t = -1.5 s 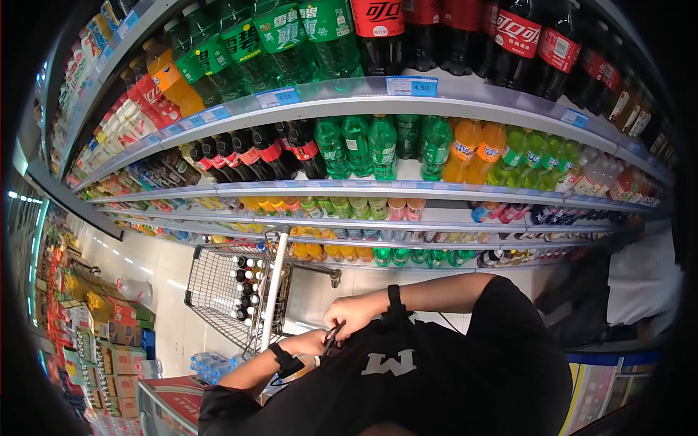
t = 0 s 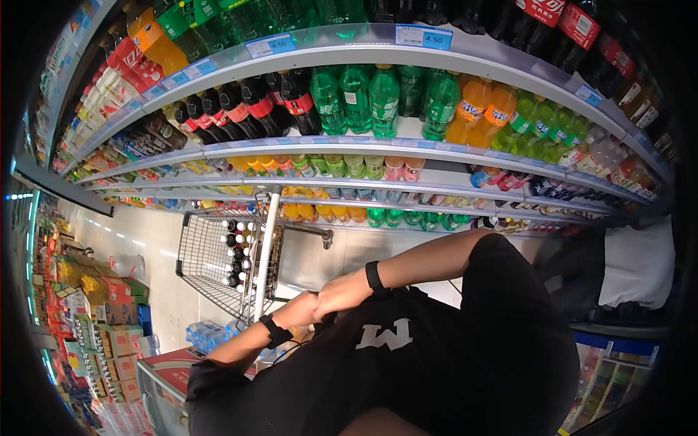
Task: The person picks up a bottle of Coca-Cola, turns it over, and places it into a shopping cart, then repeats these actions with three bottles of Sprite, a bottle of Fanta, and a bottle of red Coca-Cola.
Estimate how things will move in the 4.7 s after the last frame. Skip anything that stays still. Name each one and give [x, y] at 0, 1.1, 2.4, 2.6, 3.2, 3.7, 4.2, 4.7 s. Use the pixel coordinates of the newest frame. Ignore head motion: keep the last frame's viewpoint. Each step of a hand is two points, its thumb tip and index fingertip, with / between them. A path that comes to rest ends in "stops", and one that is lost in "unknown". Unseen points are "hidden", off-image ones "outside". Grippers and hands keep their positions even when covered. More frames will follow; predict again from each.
Coca-Cola bottle with black lettering on a red label: [384, 9] [384, 9] [384, 9] [384, 9] [384, 9] outside outside outside
left hand: [324, 315]/[324, 311] [321, 310]/[321, 306] [304, 305]/[307, 301] [300, 306]/[302, 302] [288, 111]/[296, 92] outside outside [413, 12]/outside
right hand: [329, 321]/[329, 317] [339, 308]/[335, 304] [318, 305]/[313, 302] [313, 306]/[308, 301] [439, 28]/[432, 10] outside outside [406, 2]/outside

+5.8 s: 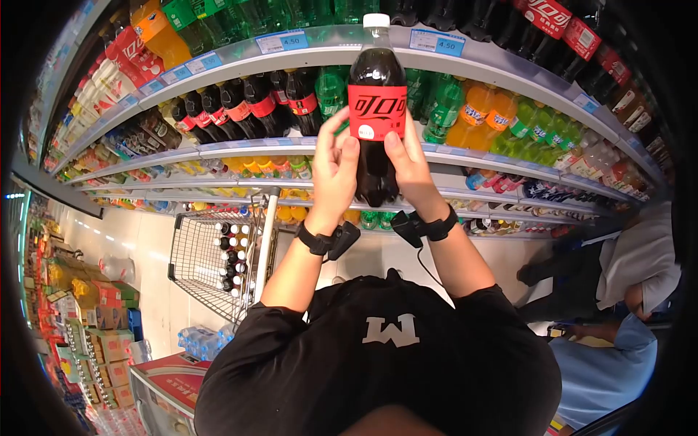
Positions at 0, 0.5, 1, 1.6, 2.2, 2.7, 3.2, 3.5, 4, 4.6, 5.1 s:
Coca-Cola bottle with black lettering on a red label: [377, 116] [377, 98] [386, 90] [377, 94] [369, 101] [328, 120] [214, 199] [170, 258] [165, 276] [213, 257] [221, 262]
left hand: [357, 137]/[343, 109] [360, 130]/[351, 97] [361, 129]/[354, 108] [351, 130]/[340, 102] [363, 147]/[345, 103] [324, 160]/[325, 132] [206, 241]/[208, 205] [186, 275]/[163, 260] [180, 276]/[161, 272] [221, 257]/[209, 257] [225, 261]/[217, 261]
right hand: [385, 133]/[389, 95] [396, 135]/[384, 104] [390, 134]/[388, 105] [370, 141]/[390, 100] [381, 144]/[401, 102] [350, 163]/[358, 113] [220, 252]/[217, 183] [154, 253]/[146, 223] [156, 274]/[149, 268] [208, 257]/[203, 255] [217, 262]/[213, 259]

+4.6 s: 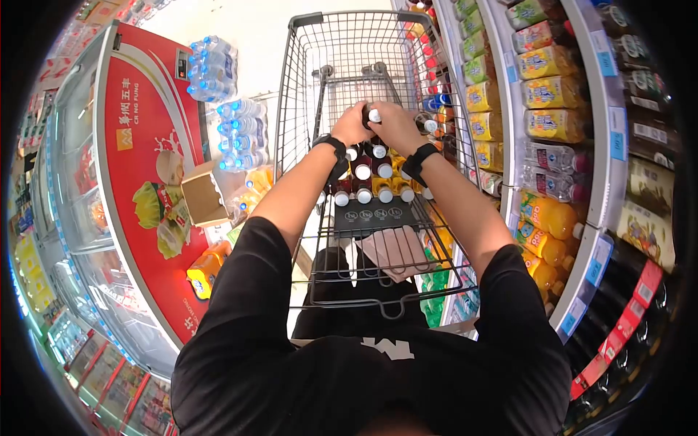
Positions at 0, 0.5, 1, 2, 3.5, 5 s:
Coca-Cola bottle with black lettering on a red label: [370, 117] [363, 128] outside stops
left hand: [373, 130]/[365, 100] [368, 139]/[360, 112] [352, 140]/[350, 126] [415, 411]/[423, 399] unknown
right hand: [372, 125]/[374, 109] [365, 136]/[367, 122] [389, 159]/[393, 142] outside unknown

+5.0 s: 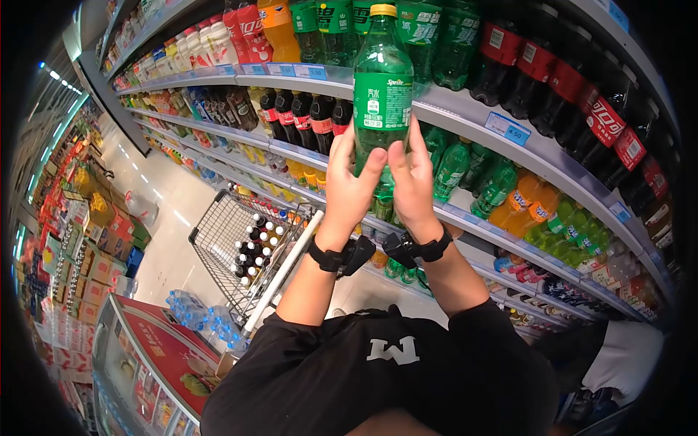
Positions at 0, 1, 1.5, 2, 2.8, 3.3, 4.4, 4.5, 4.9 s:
green Sprite bottle with a yellow cap: [383, 106] [380, 115] [369, 117] [359, 130] [277, 232] [210, 252] [221, 252] [226, 256] [230, 259]
left hand: [383, 150]/[358, 117] [363, 152]/[367, 134] [352, 150]/[352, 130] [363, 170]/[346, 143] [294, 254]/[267, 227] [233, 264]/[211, 245] [230, 255]/[221, 251] [233, 257]/[227, 255] [238, 260]/[233, 261]
right hand: [397, 140]/[400, 107] [375, 133]/[406, 105] [393, 156]/[396, 122] [369, 176]/[386, 129] [282, 249]/[277, 206] [206, 251]/[199, 237] [222, 254]/[218, 252] [227, 256]/[223, 255] [232, 257]/[229, 255]

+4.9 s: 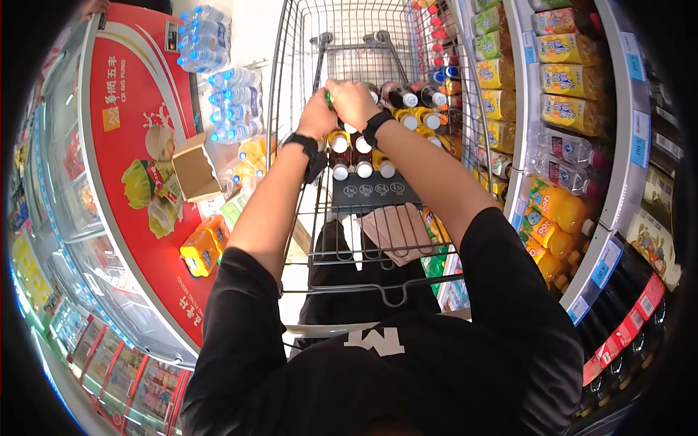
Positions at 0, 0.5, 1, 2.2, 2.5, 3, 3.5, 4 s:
green Sprite bottle with a yellow cap: [329, 99] [356, 107] stops
wire shopping cart: [366, 150] [366, 150] [386, 204] [443, 226] [463, 215] [493, 409] outside outside
left hand: [338, 105]/[328, 89] [294, 240]/[293, 219] [307, 339]/[305, 315] [373, 289]/[375, 276] [379, 289]/[382, 261] [462, 382]/[464, 364] unknown
right hand: [334, 99]/[334, 92] [372, 174]/[375, 153] [447, 339]/[471, 318] [470, 302]/[486, 293] [474, 285]/[495, 272] [514, 424]/[525, 416] unknown

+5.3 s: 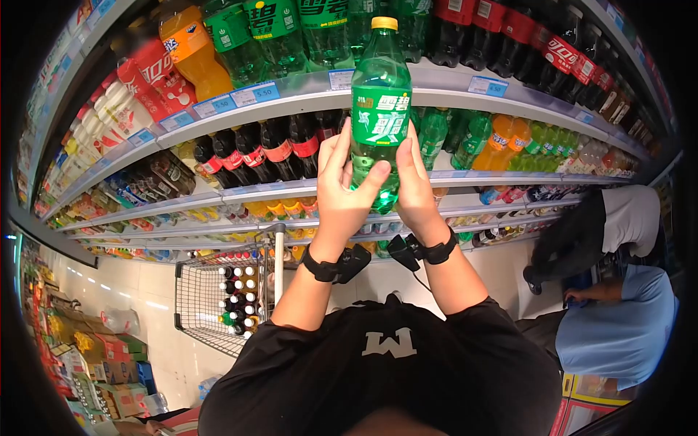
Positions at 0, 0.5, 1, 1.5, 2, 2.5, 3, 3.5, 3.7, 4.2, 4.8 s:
green Sprite bottle with a yellow cap: [381, 118] [373, 116] [380, 116] [380, 119] [376, 119] [385, 124] [384, 123] [377, 131] [372, 135] [369, 185] [219, 285]
left hand: [389, 166]/[348, 120] [368, 161]/[346, 131] [379, 170]/[352, 140] [360, 163]/[331, 134] [368, 165]/[359, 142] [356, 165]/[368, 151] [370, 167]/[353, 143] [366, 171]/[363, 149] [363, 174]/[359, 149] [373, 226]/[351, 180] [242, 295]/[212, 273]
right hand: [403, 140]/[398, 108] [385, 161]/[396, 118] [382, 166]/[391, 127] [383, 166]/[393, 125] [384, 165]/[400, 126] [387, 164]/[390, 129] [400, 161]/[407, 123] [390, 162]/[410, 120] [381, 174]/[398, 125] [391, 168]/[391, 121] [217, 292]/[197, 275]

